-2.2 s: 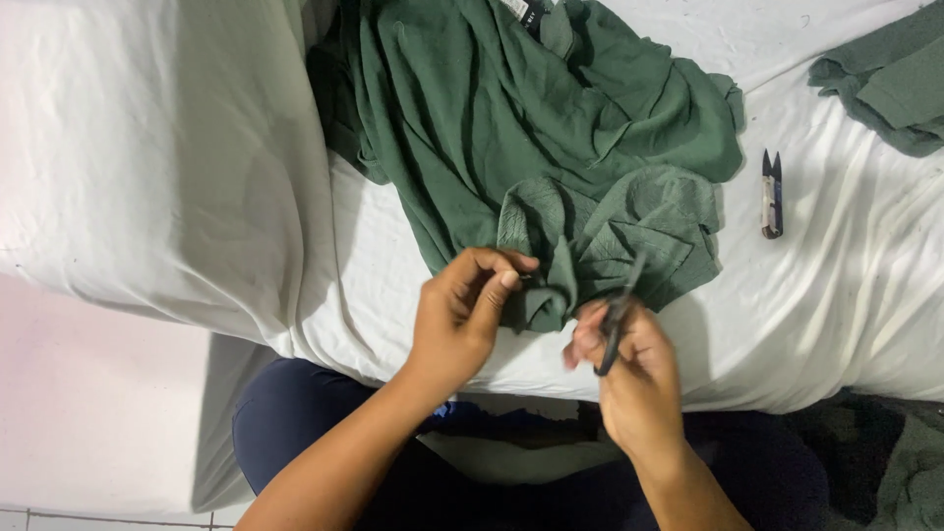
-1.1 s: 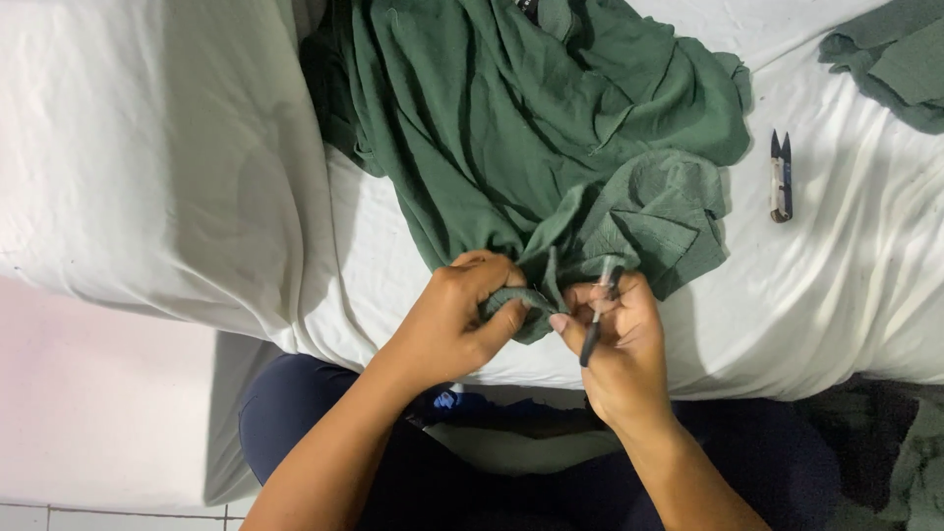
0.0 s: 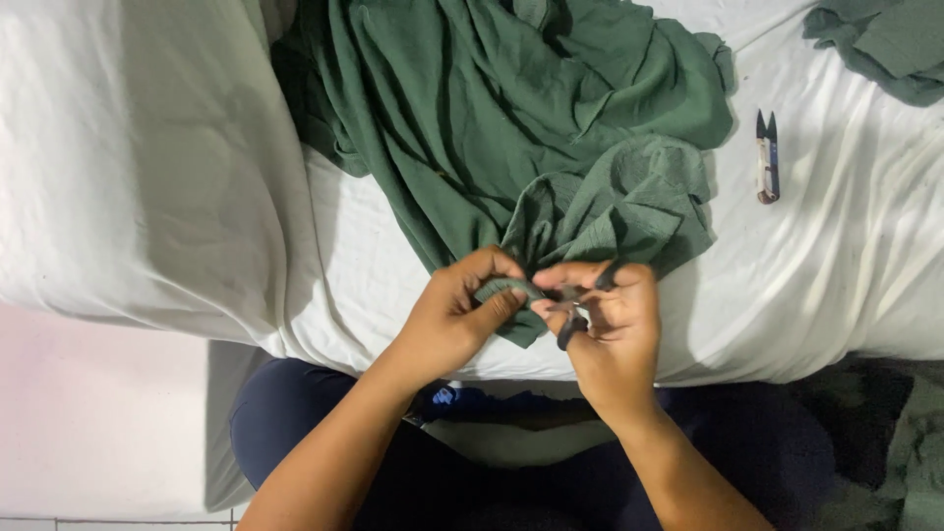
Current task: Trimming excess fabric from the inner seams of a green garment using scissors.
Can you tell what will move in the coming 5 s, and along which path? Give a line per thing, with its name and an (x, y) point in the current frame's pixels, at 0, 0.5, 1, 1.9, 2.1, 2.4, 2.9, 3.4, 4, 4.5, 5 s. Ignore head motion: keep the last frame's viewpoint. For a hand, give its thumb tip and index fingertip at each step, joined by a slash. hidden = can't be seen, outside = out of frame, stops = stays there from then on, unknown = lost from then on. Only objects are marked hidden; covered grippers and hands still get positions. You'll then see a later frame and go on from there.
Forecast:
green garment: (515, 128) (515, 128) (514, 128) (507, 130) (506, 132) (504, 135) (498, 138) stops
black-handled scissors: (578, 299) (585, 293) (610, 271) (524, 316) (558, 314) (588, 291) (557, 284) (562, 256) (552, 287) stops
left hand: (518, 289)/(523, 282) (478, 251)/(494, 261) (524, 306)/(525, 288) (515, 273)/(509, 262) (507, 262)/(488, 219) (485, 243)/(488, 228) (466, 235)/(462, 227) (489, 265)/(480, 229) (480, 256)/(458, 250) stops
right hand: (535, 299)/(592, 276) (544, 293)/(584, 275) (550, 286)/(585, 269) (516, 292)/(546, 289) (534, 289)/(570, 292) (543, 297)/(581, 293) (537, 326)/(576, 276) (558, 312)/(588, 235) (557, 332)/(598, 292) (574, 321)/(607, 284) (586, 314)/(611, 281)

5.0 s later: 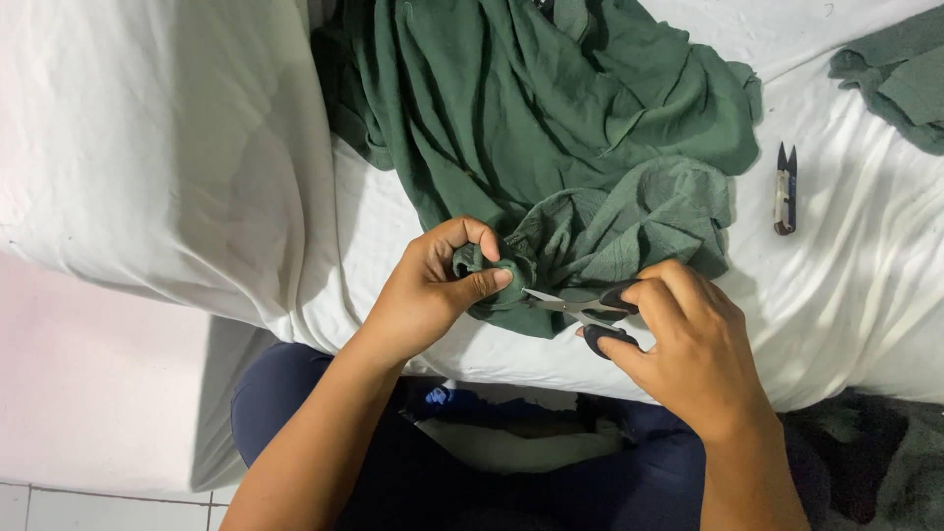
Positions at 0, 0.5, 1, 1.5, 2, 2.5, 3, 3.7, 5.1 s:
black-handled scissors: (572, 308) (571, 309) (572, 305) (575, 306) (608, 296) (603, 302) (620, 295) (597, 297) (651, 288)
left hand: (509, 272)/(490, 264) (510, 275)/(491, 265) (511, 275)/(493, 266) (512, 278)/(495, 267) (511, 275)/(493, 266) (521, 267)/(529, 271) (493, 230)/(496, 287) (555, 279)/(531, 318) (557, 298)/(561, 286)
right hand: (603, 333)/(633, 303) (597, 333)/(626, 301) (598, 328)/(629, 302) (602, 315)/(632, 306) (589, 325)/(657, 297) (559, 312)/(595, 296) (569, 310)/(601, 290) (555, 312)/(600, 274) (590, 303)/(625, 284)

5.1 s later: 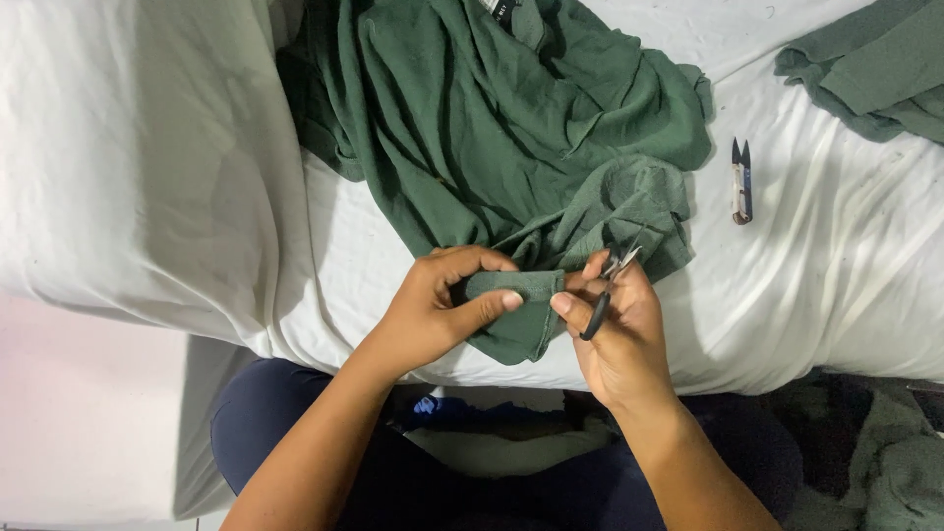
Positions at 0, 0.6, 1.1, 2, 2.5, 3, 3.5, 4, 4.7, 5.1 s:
black-handled scissors: (611, 277) (580, 285) (534, 283) (532, 282) (558, 276) (586, 278) (560, 283) (547, 280) (530, 285) (547, 282)
left hand: (519, 291)/(523, 280) (516, 279)/(521, 274) (499, 267)/(507, 268) (497, 261)/(505, 263) (494, 259)/(501, 264) (513, 276)/(518, 274) (531, 291)/(534, 291) (505, 269)/(511, 269) (500, 266)/(508, 264) (497, 263)/(505, 261)
right hand: (555, 296)/(587, 276) (535, 301)/(569, 287) (531, 307)/(574, 306) (552, 294)/(575, 304) (532, 300)/(573, 304) (546, 293)/(571, 280) (533, 303)/(554, 283) (535, 298)/(568, 301) (544, 313)/(563, 311) (546, 304)/(570, 310)

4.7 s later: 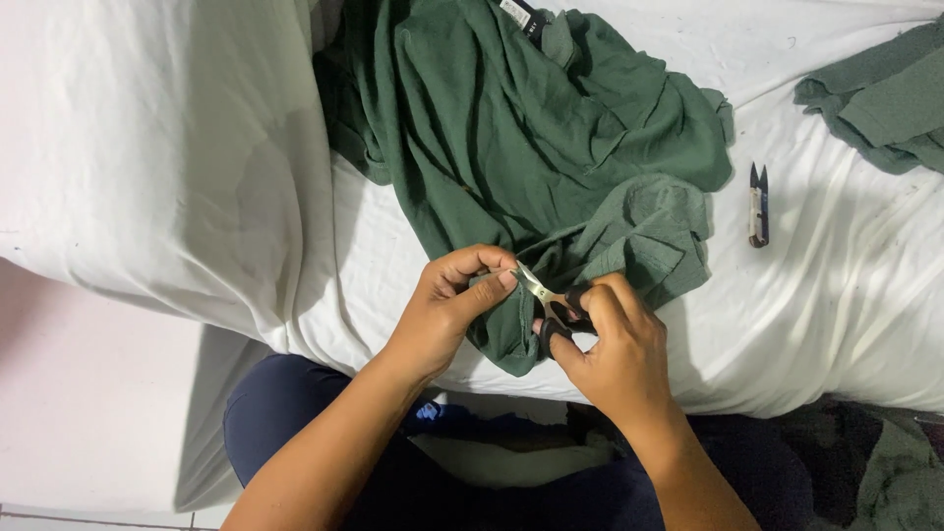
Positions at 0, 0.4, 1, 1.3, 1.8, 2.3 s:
green garment: (524, 167) (525, 167) (527, 163) (537, 159) (535, 156) (550, 167)
black-handled scissors: (544, 295) (562, 292) (648, 275) (724, 264) (797, 255) (695, 271)
left hand: (519, 275)/(527, 273) (516, 271)/(524, 270) (539, 296)/(538, 295) (518, 295)/(505, 284) (516, 296)/(495, 276) (490, 275)/(493, 267)
right hand: (556, 324)/(576, 322) (559, 314)/(584, 322) (592, 296)/(621, 280) (650, 288)/(679, 268) (711, 276)/(738, 259) (638, 310)/(655, 282)

